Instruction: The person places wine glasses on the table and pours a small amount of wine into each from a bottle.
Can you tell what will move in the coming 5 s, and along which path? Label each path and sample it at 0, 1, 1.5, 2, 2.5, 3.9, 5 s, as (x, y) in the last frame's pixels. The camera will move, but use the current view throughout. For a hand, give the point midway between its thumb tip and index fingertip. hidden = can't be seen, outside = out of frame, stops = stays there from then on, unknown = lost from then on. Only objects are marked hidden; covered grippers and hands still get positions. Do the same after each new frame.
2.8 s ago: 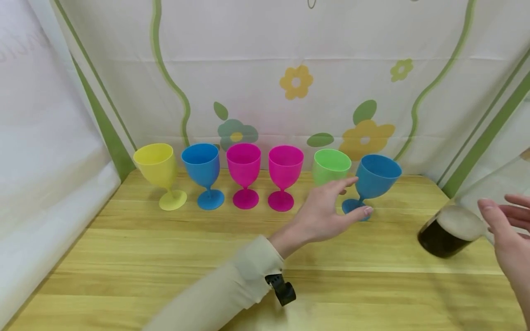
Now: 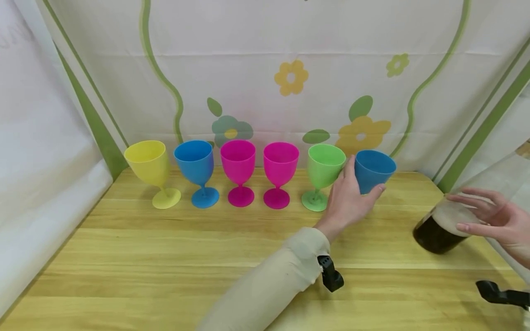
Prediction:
blue plastic goblet: (369, 179) (375, 185) (373, 187) (374, 189) (372, 190) (365, 190) (363, 190)
clear glass wine bottle: (468, 204) (468, 204) (467, 192) (470, 185) (473, 183) (483, 187) (464, 183)
left hand: (369, 168) (377, 168) (381, 173) (383, 173) (380, 175) (373, 175) (369, 176)
right hand: (463, 207) (466, 207) (466, 201) (468, 186) (466, 184) (483, 177) (479, 180)

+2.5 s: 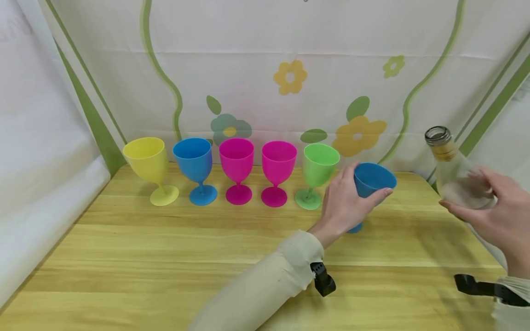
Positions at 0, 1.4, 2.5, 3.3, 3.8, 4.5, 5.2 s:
clear glass wine bottle: (460, 181) (454, 180) (450, 181) stops
left hand: (376, 174) (369, 174) stops
right hand: (458, 184) (475, 178) (471, 180) (473, 179) stops

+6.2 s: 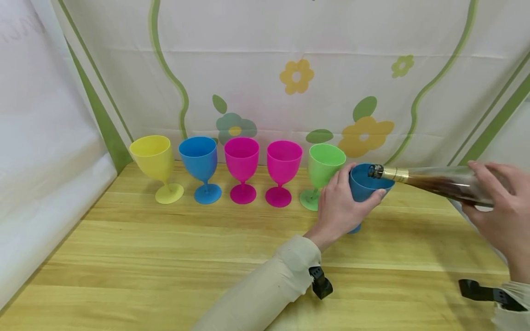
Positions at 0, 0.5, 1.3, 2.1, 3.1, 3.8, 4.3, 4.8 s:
blue plastic goblet: (364, 190) (363, 191) (364, 190) (374, 186) (380, 180) stops
left hand: (372, 177) (371, 178) (370, 180) (378, 177) (370, 191) (364, 196) (335, 189) (321, 174)
right hand: (476, 183) (455, 180) (443, 191) (441, 197) stops

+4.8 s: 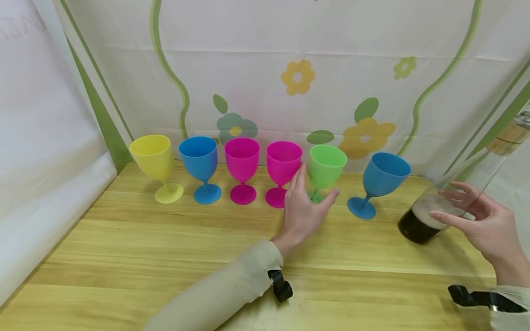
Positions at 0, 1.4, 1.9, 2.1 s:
green plastic goblet: (324, 174) (327, 176) (327, 182) (327, 185)
clear glass wine bottle: (455, 190) (446, 189) (441, 189) (441, 187)
left hand: (322, 175) (328, 162) (328, 169) (329, 173)
right hand: (446, 200) (438, 197) (439, 196) (439, 191)

